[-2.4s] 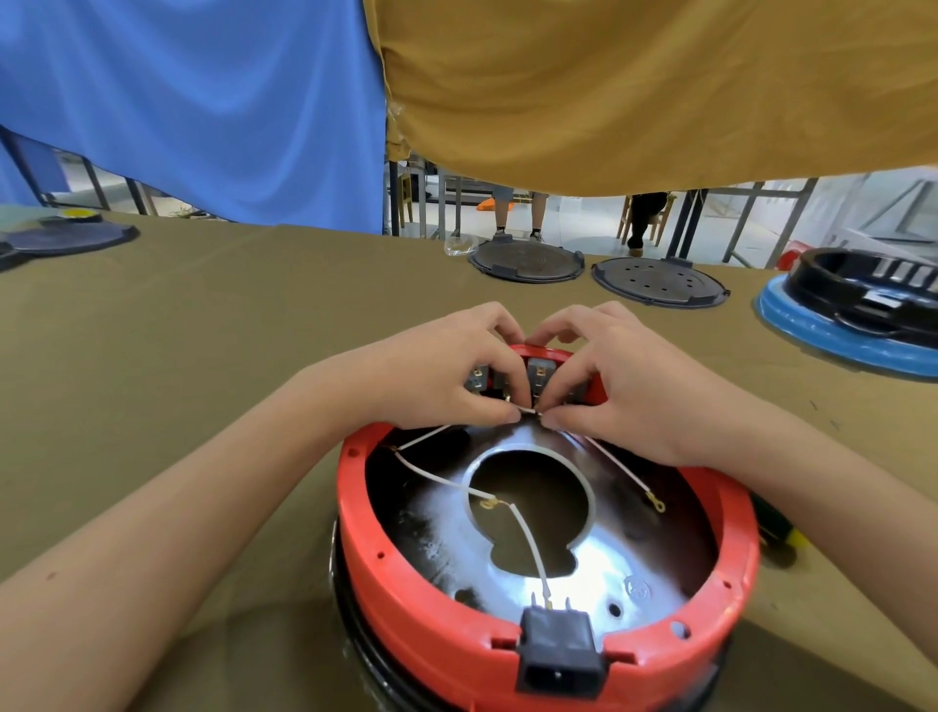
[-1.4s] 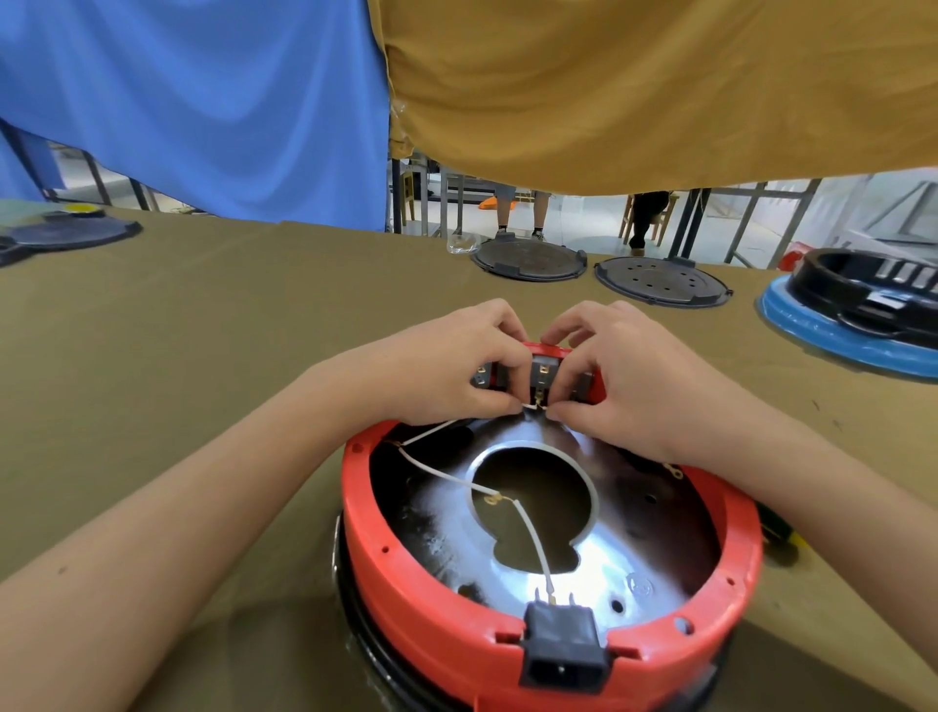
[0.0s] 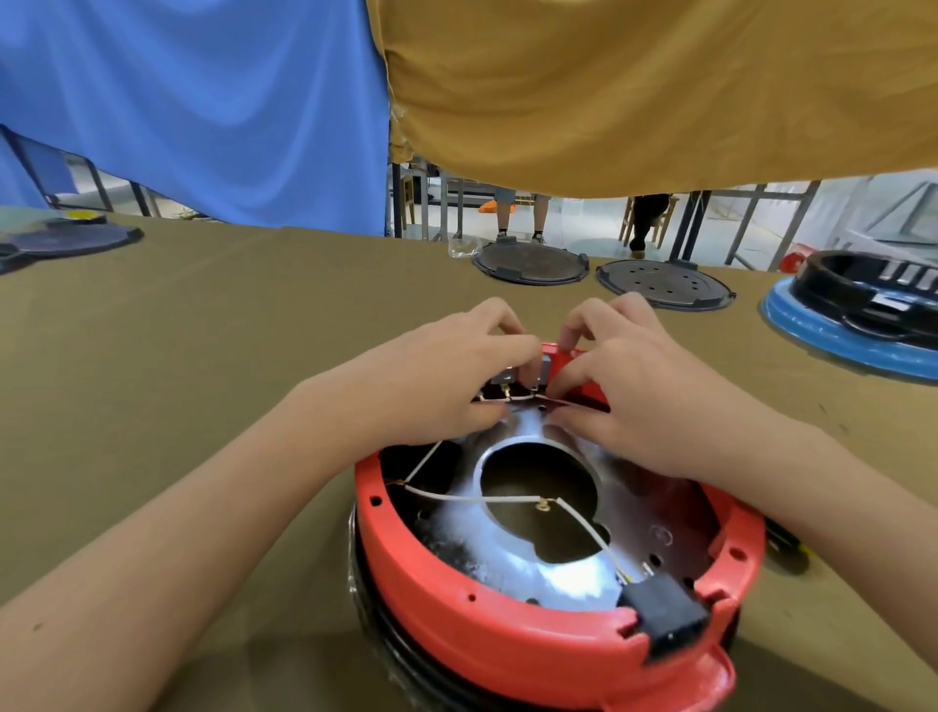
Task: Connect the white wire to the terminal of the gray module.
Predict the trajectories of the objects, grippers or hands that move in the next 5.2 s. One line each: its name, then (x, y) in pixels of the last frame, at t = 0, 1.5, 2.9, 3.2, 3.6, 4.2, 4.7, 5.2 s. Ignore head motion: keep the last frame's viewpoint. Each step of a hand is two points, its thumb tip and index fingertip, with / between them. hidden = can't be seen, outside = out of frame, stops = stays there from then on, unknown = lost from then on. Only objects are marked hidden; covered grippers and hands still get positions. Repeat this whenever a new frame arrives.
left hand: (512, 407)/(528, 376) (524, 416)/(530, 414) (522, 412)/(536, 412) (520, 410)/(534, 410) (519, 412)/(531, 409) (534, 400)/(536, 346) (530, 404)/(536, 342) (495, 407)/(496, 359)
right hand: (535, 412)/(540, 399) (529, 423)/(539, 432) (541, 410)/(544, 423) (540, 406)/(544, 424) (539, 401)/(547, 419) (537, 398)/(545, 348) (527, 396)/(535, 342) (516, 402)/(530, 348)

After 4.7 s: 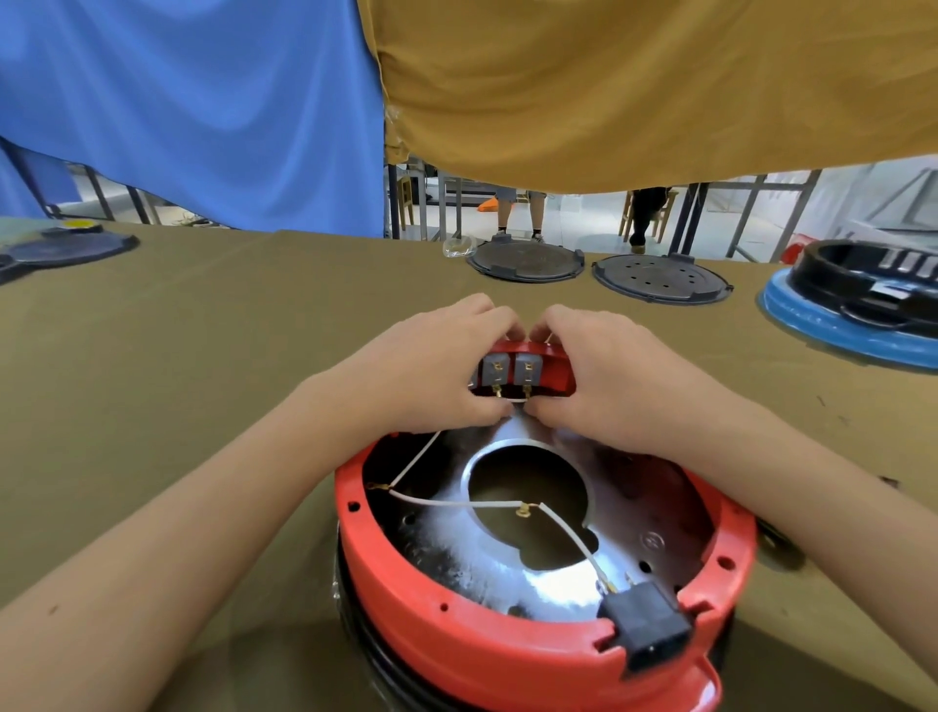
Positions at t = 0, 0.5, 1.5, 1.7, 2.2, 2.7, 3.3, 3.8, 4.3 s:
round red cooker housing: (544, 531) (547, 533) (540, 547) (541, 547) (543, 550) (537, 546) (534, 544) (511, 540) (503, 540)
long white multi-terminal wire: (516, 401) (498, 402) (505, 416) (506, 416) (506, 418) (505, 415) (507, 413) stops
left hand: (520, 402)/(526, 340) (485, 406)/(486, 358) (487, 424)/(504, 371) (489, 417)/(500, 376) (490, 412)/(503, 378) (483, 399)/(501, 373) (479, 405)/(475, 380) (477, 400)/(467, 371) (480, 392)/(471, 368)
right hand: (517, 395)/(524, 340) (506, 400)/(519, 346) (514, 421)/(545, 389) (522, 417)/(542, 383) (525, 416)/(536, 384) (519, 400)/(540, 385) (521, 372)/(542, 376) (520, 365)/(545, 370) (528, 356)/(551, 370)

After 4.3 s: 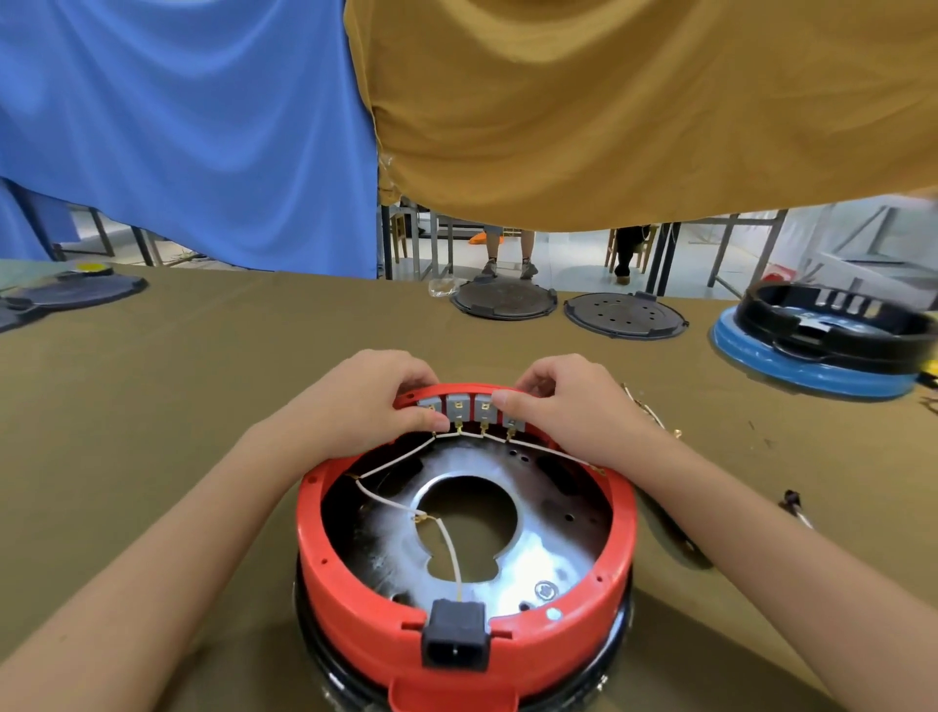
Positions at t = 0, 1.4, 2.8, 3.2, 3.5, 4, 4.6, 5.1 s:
round red cooker housing: (466, 546) (451, 527) (475, 537) stops
short white wire with brass ends: hidden hidden (461, 383) (437, 388) (457, 403) (465, 408) (463, 415) (475, 408)
left hand: (451, 421)/(444, 400) (436, 389)/(446, 385) (445, 327)/(462, 358) (434, 342)/(454, 346) (451, 357)/(472, 351) (461, 367)/(471, 364) (454, 354)/(456, 361) (440, 339)/(458, 337)
right hand: (491, 390)/(512, 401) (652, 396)/(639, 395) (467, 409)/(466, 421) (456, 372)/(443, 384) (455, 381)/(458, 376) (453, 403)/(457, 387) (447, 401)/(448, 397) (463, 358)/(445, 387)

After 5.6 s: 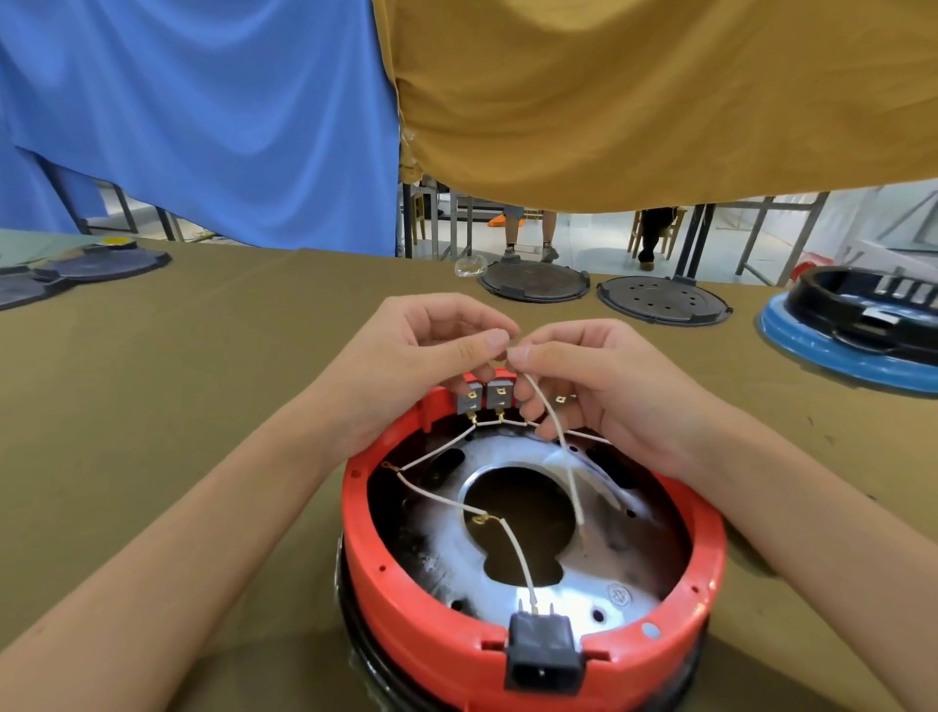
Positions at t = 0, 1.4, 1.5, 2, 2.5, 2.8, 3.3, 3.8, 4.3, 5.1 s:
round red cooker housing: (531, 543) (538, 561) (538, 563) (542, 565) stops
short white wire with brass ends: (558, 427) (570, 495) (569, 498) (555, 500) (550, 492) (560, 495) (548, 495) (552, 494) (536, 495) (548, 495)
left hand: (506, 340)/(516, 337) (467, 386)/(480, 389) (470, 384)/(478, 394) (471, 384)/(478, 394) (470, 385)/(479, 400) stops
right hand: (508, 360)/(500, 374) (520, 425)/(532, 456) (519, 426)/(529, 463) (525, 429)/(530, 460) (521, 425)/(525, 455) (517, 427)/(519, 452) (514, 424)/(516, 448) (517, 426)/(517, 450) (519, 419)/(517, 454) (525, 426)/(525, 467)

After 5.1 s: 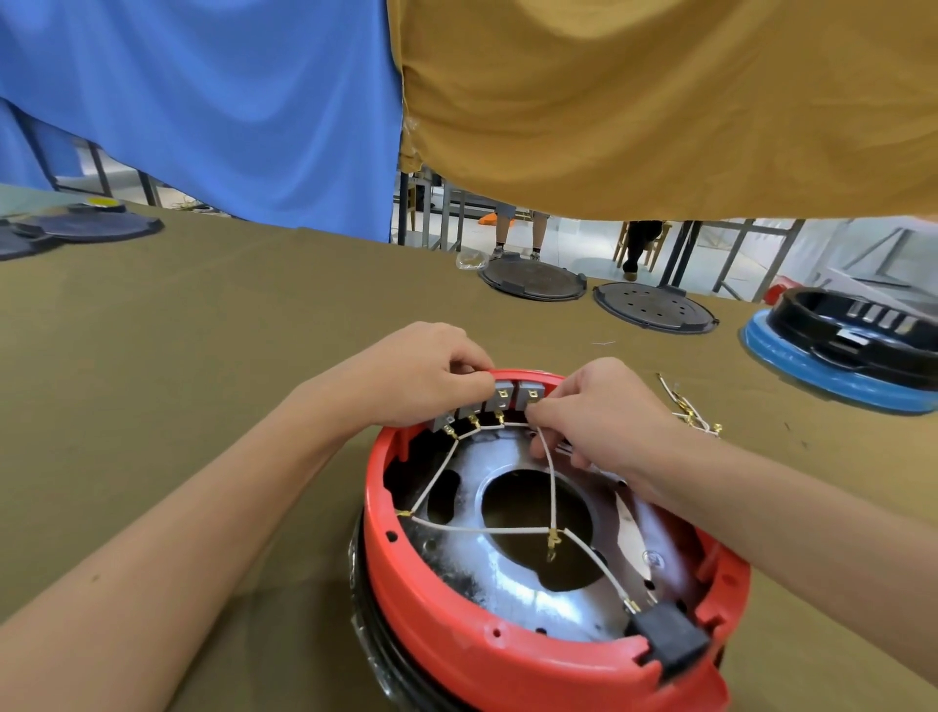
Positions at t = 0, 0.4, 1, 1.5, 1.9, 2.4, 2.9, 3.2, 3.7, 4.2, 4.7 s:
round red cooker housing: (554, 546) (553, 549) (542, 530) (548, 516) (564, 521) (570, 526) stops
white three-terminal wire: hidden hidden hidden hidden hidden (686, 369) (677, 387) (701, 381) (705, 386) (698, 385) (714, 342)
left hand: (491, 371)/(496, 387) (493, 374)/(505, 386) (502, 364)/(495, 368) (495, 375)/(510, 371) (506, 368)/(519, 363) stops
right hand: (535, 412)/(536, 450) (535, 408)/(541, 445) (635, 340)/(633, 364) (656, 418)/(671, 423) (673, 401)/(674, 420) (688, 363)/(671, 366) (676, 389)/(668, 366) (680, 372)/(683, 357) (695, 386)/(695, 360) (707, 376)/(695, 365) (730, 353)/(731, 340)

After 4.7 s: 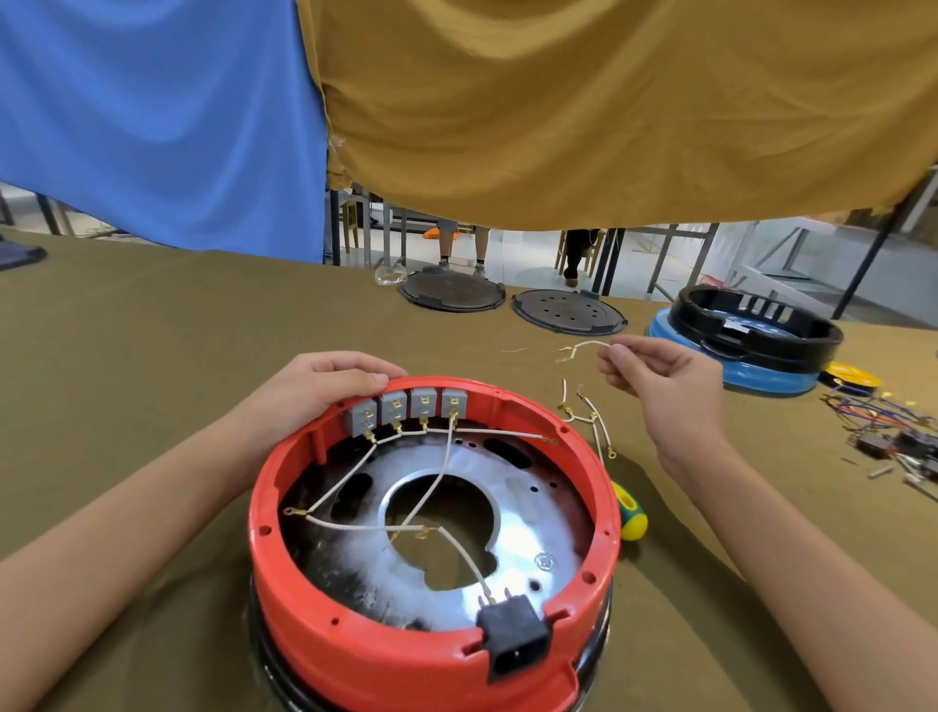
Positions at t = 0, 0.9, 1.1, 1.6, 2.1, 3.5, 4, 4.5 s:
white three-terminal wire: (598, 344) (416, 311) (417, 317) (424, 345) (413, 347) (432, 359) (436, 339) (447, 336)
left hand: (388, 386)/(409, 380) (398, 360)/(399, 338) (376, 331)/(391, 327) (380, 331)/(394, 317) (399, 352)/(405, 341) (398, 352)/(396, 326) (393, 343)/(395, 342) (389, 354)/(404, 340)
right hand: (612, 353)/(612, 341) (442, 319)/(426, 306) (432, 348)/(426, 341) (402, 389)/(404, 389) (420, 347)/(410, 336) (420, 348)/(418, 321) (422, 354)/(408, 354) (431, 343)/(416, 353)

